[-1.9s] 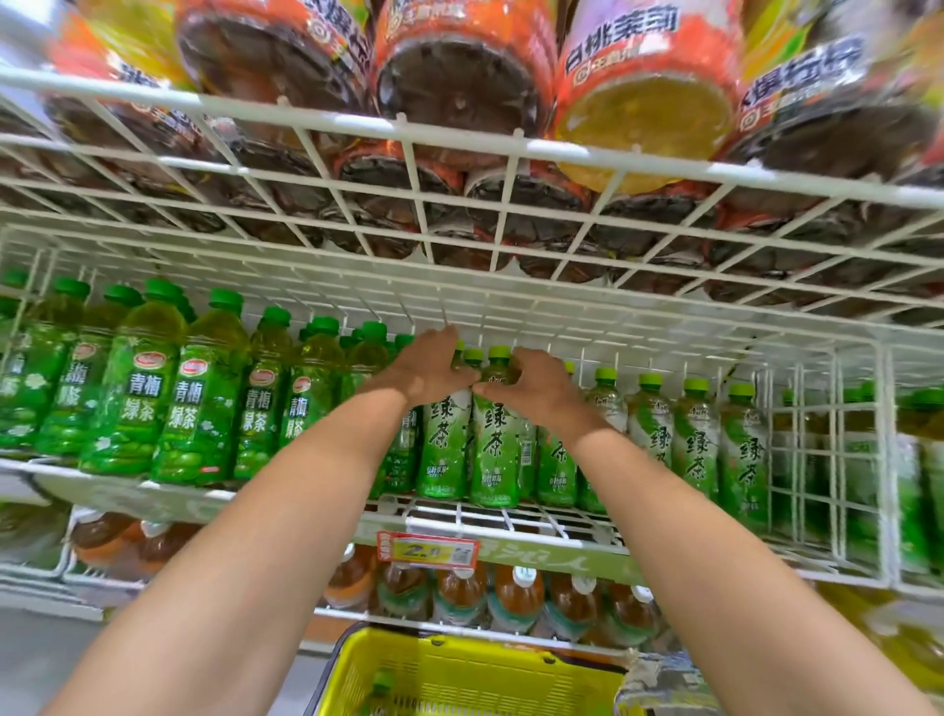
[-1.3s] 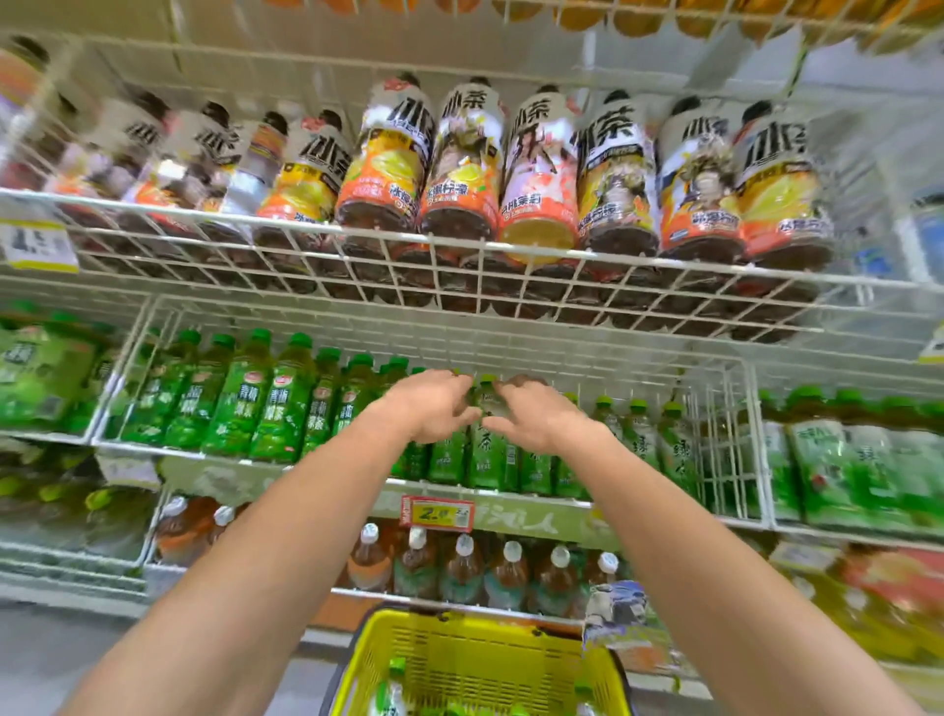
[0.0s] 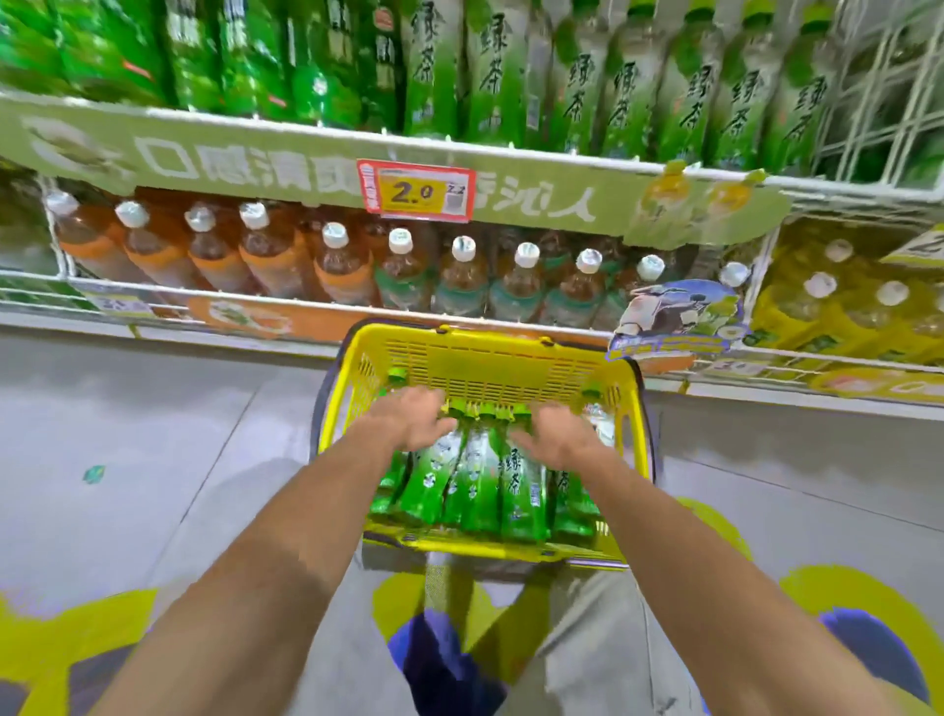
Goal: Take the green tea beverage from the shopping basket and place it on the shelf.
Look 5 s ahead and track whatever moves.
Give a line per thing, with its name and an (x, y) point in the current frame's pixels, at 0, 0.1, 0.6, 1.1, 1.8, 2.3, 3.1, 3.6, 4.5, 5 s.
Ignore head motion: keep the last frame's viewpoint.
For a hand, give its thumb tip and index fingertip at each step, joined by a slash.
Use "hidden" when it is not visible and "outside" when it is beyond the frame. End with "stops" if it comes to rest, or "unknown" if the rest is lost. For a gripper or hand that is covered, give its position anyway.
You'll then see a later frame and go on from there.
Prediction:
green tea bottle: (431, 472) (431, 472) (431, 468) (454, 435) outside outside (570, 43) (555, 78) (561, 69) (561, 62)
green tea bottle: (524, 480) (524, 480) (522, 472) (501, 437) (719, 8) outside (636, 48) (620, 74) (619, 82) (629, 66)
left hand: (453, 416)/(434, 400) (458, 428)/(436, 413) (459, 436)/(437, 419) (466, 410)/(441, 374) outside outside outside outside outside outside
right hand: (510, 430)/(535, 424) (511, 435)/(536, 431) (506, 438)/(535, 423) (487, 410)/(514, 376) outside outside outside (617, 10)/outside outside outside

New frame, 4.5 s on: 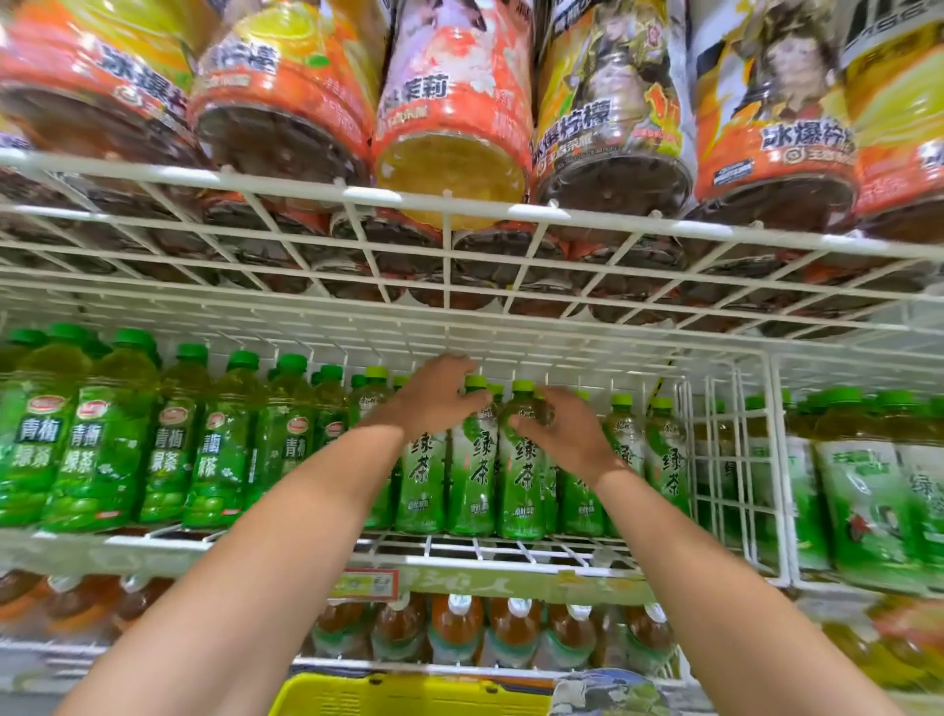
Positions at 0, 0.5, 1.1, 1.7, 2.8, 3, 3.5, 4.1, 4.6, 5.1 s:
green tea bottle: outside outside outside outside outside outside outside outside (447, 580) (487, 491)
green tea bottle: outside outside outside outside outside outside outside outside (550, 579) (574, 500)
left hand: (491, 396)/(478, 368) (471, 493)/(432, 475) (401, 715)/(362, 620) outside outside outside outside outside/(382, 707) (536, 564)/(472, 430) (545, 467)/(485, 408)
right hand: (510, 420)/(530, 398) (506, 469)/(526, 428) (457, 705)/(491, 593) outside outside outside outside outside/(450, 667) (512, 509)/(568, 432) (535, 440)/(602, 402)

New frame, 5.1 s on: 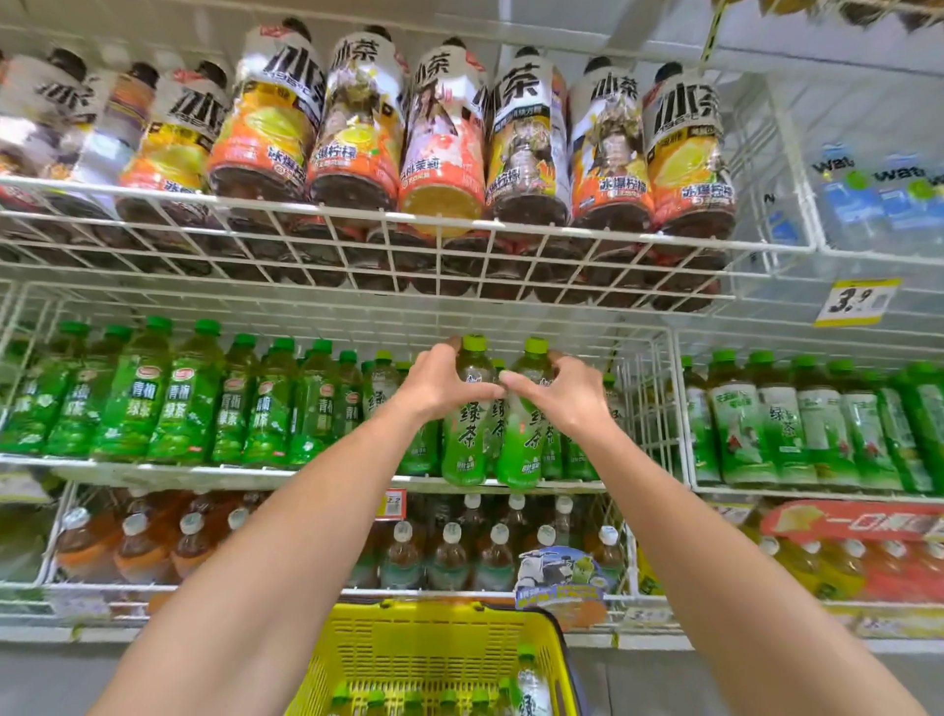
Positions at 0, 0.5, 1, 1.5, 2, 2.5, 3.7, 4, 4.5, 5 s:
green tea bottle: (469, 413) (485, 406) (546, 412) (534, 419) stops
green tea bottle: (527, 415) (530, 406) (583, 418) (573, 414) stops
left hand: (506, 393)/(466, 364) (513, 376)/(487, 352) (566, 392)/(552, 350) (546, 393)/(533, 367) (546, 392)/(529, 374) (524, 361)/(507, 346) (377, 608)/(352, 588) (365, 671)/(342, 663) (378, 710)/(359, 707) outside/(380, 700)
right hand: (499, 373)/(548, 358) (521, 378)/(539, 358) (575, 403)/(593, 375) (565, 390)/(569, 376) (566, 397)/(575, 377) (559, 380)/(572, 353) (401, 619)/(419, 573) (397, 687)/(419, 655) outside/(411, 715) outside/(412, 700)

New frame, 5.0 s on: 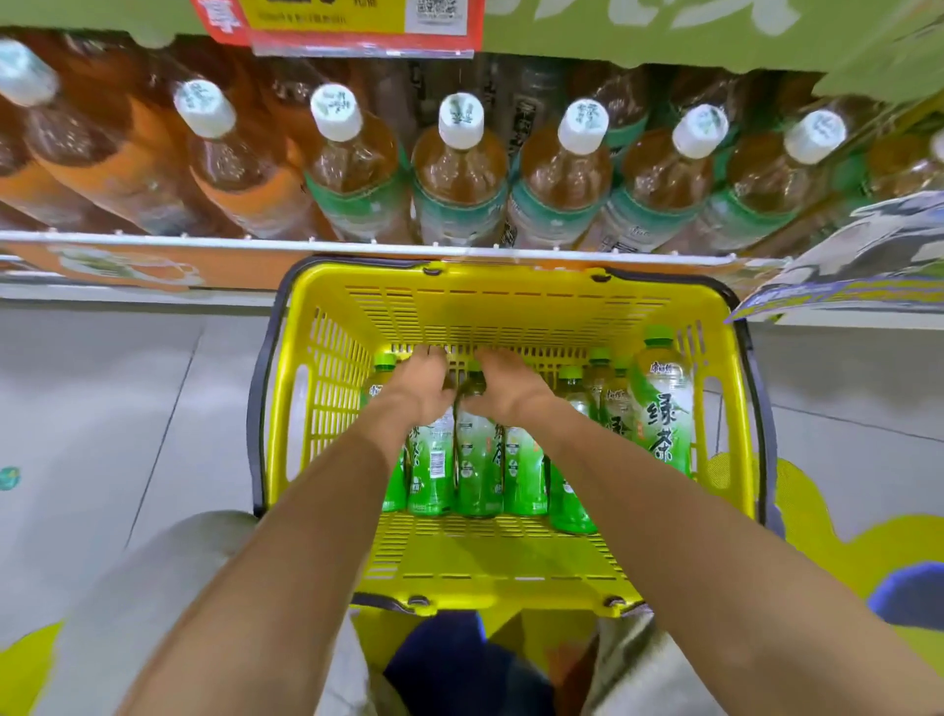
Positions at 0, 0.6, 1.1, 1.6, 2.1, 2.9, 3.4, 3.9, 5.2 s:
green tea bottle: (431, 450) (430, 448) (422, 439) (391, 300) outside outside outside outside outside
green tea bottle: (476, 447) (478, 449) (477, 441) (502, 315) outside outside outside outside outside
left hand: (450, 391)/(437, 367) (449, 419)/(418, 368) (449, 432)/(391, 353) (418, 330)/(330, 151) unknown
right hand: (463, 402)/(479, 367) (469, 421)/(481, 364) (457, 430)/(469, 349) (464, 305)/(515, 82) unknown

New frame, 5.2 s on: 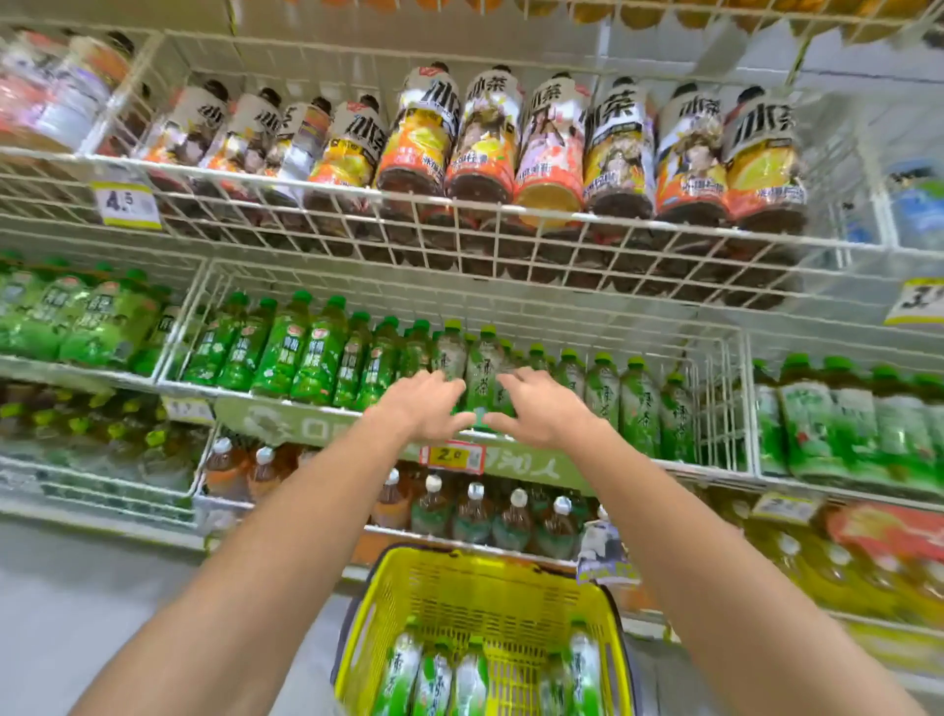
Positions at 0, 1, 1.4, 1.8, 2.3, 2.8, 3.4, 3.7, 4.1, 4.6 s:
green tea bottle: (434, 681) (434, 681) (434, 681) (438, 679) (438, 681) (437, 624) (502, 469) (528, 374) (522, 370) (522, 381)
green tea bottle: (472, 679) (472, 679) (472, 679) (471, 678) (471, 679) (472, 617) (548, 469) (573, 375) (559, 370) (557, 374)
left hand: (475, 416)/(455, 391) (439, 659)/(423, 642) (455, 658)/(432, 659) (460, 670)/(444, 662) (456, 681)/(437, 646) (465, 622)/(436, 586) (525, 456)/(500, 414) (555, 360)/(525, 312) (544, 357)/(528, 314) (539, 364)/(531, 323)
right hand: (482, 414)/(504, 374) (464, 665)/(490, 645) (466, 670)/(491, 666) (465, 683)/(493, 675) (462, 682)/(495, 661) (454, 613)/(497, 589) (531, 450)/(570, 418) (556, 351)/(597, 333) (538, 357)/(567, 341) (542, 351)/(562, 350)

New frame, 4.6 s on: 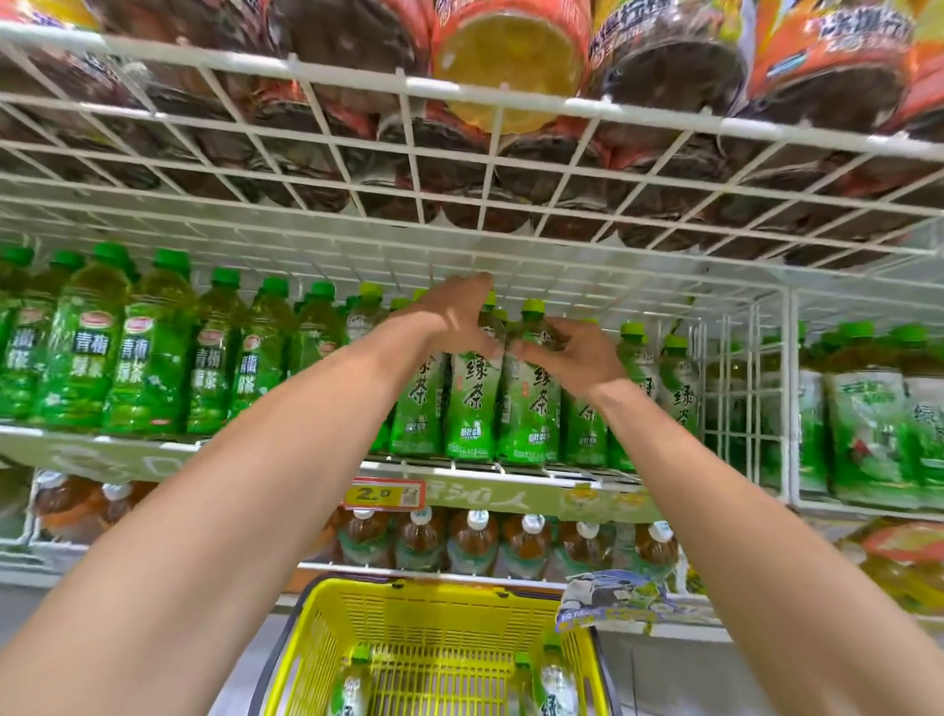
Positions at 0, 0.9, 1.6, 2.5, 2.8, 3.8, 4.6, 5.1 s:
green tea bottle: (352, 688) (352, 688) (352, 688) (352, 688) (352, 688) outside stops
green tea bottle: (555, 682) (555, 682) (555, 682) (555, 682) (555, 682) outside outside outside
green tea bottle: (521, 689) (521, 689) (521, 689) (521, 689) (521, 689) (521, 689) outside outside
left hand: (500, 358)/(487, 289) (498, 356)/(484, 282) (450, 454)/(430, 391) (413, 700)/(394, 630) (379, 712)/(363, 646) (379, 707)/(365, 699) (367, 702)/(340, 687) (377, 704)/(349, 673)
right hand: (503, 343)/(532, 329) (501, 350)/(540, 330) (485, 444)/(511, 380) outside/(536, 668) outside/(546, 676) (546, 704)/(557, 667) outside outside

